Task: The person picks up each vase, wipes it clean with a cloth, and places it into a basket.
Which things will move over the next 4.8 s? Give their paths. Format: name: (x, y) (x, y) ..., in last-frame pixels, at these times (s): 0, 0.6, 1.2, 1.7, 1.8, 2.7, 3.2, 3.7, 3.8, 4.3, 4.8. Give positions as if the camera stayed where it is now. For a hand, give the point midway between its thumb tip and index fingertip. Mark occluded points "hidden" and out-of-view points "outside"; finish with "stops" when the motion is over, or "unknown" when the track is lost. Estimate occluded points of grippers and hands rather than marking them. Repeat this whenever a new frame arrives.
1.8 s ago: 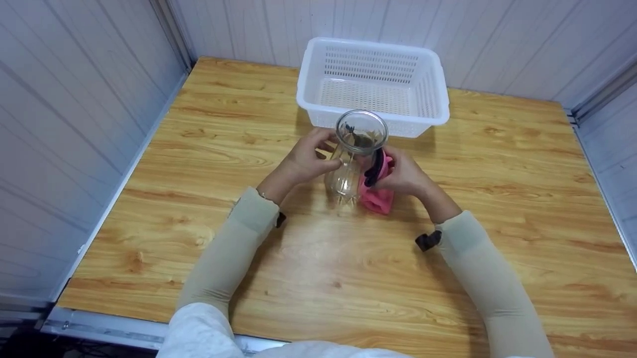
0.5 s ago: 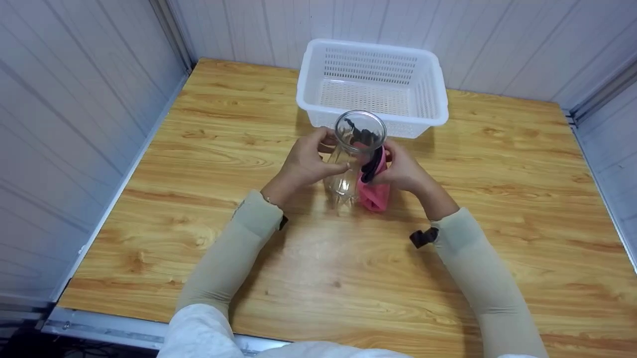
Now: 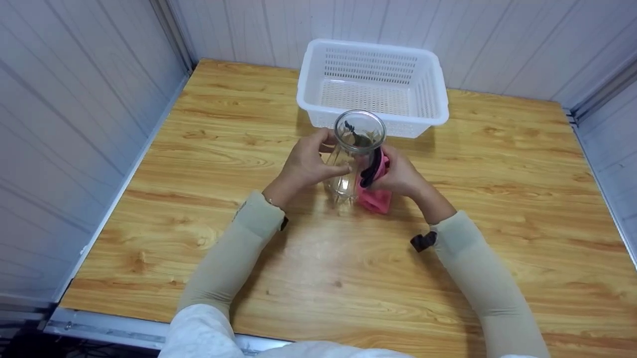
pink cloth with dark trim: (375, 183) (376, 175) (379, 166) (378, 177) (378, 180) (380, 167) (378, 175) (379, 185) (380, 185) (379, 181) (381, 168)
right hand: (363, 169) (366, 155) (369, 149) (367, 164) (367, 167) (370, 151) (368, 160) (368, 174) (369, 175) (367, 164) (372, 148)

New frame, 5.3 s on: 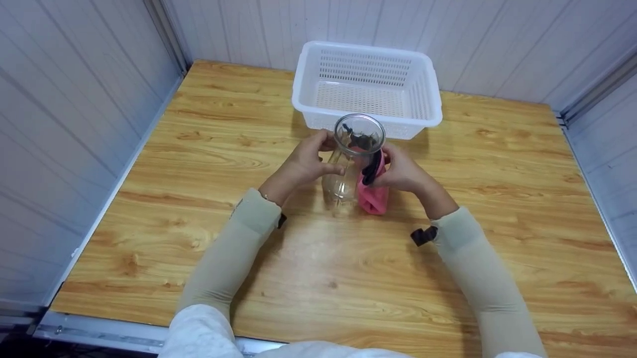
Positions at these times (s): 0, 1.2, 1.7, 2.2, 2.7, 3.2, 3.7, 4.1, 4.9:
pink cloth with dark trim: (373, 183) (375, 170) (372, 182) (374, 186) (373, 185) (375, 168) (373, 179) stops
right hand: (363, 167) (365, 153) (362, 167) (364, 176) (364, 169) (366, 150) (363, 163) stops

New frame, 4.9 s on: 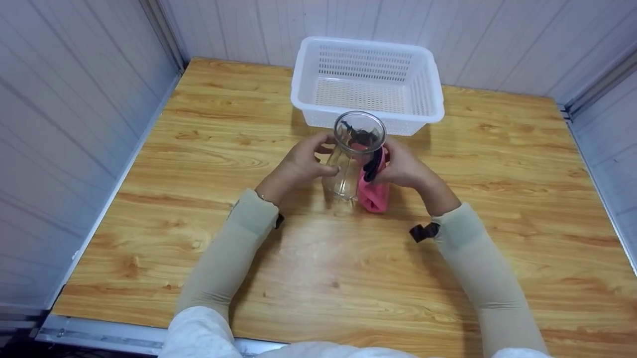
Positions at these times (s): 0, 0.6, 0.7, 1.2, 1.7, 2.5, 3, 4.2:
right hand: (362, 162) (364, 168) (364, 167) (368, 149) (369, 157) (368, 164) (368, 150) (366, 157)

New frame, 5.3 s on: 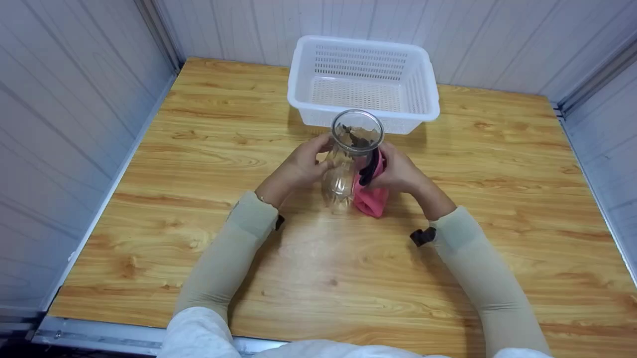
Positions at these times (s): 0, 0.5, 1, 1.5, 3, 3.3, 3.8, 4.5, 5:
pink cloth with dark trim: (371, 184) (372, 183) (372, 175) (372, 173) (376, 166) (376, 166) (375, 182) (374, 176) (376, 169)
right hand: (359, 168) (362, 167) (363, 156) (363, 155) (366, 149) (366, 152) (365, 166) (365, 159) (365, 152)

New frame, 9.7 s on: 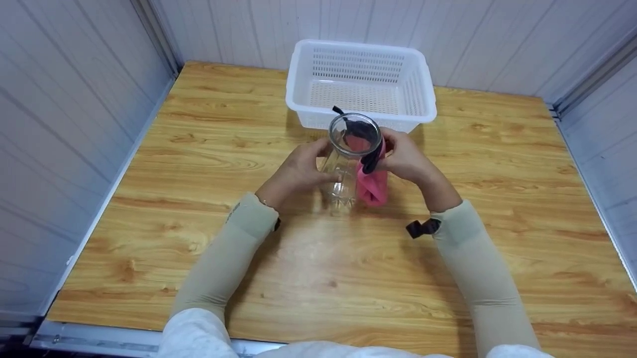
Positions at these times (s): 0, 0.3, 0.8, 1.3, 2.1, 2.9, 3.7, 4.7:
pink cloth with dark trim: (372, 169) (372, 182) (371, 184) (375, 171) (372, 187) (372, 183) (374, 175) (374, 176)
right hand: (361, 156) (360, 167) (361, 170) (364, 154) (361, 174) (363, 166) (363, 160) (365, 160)

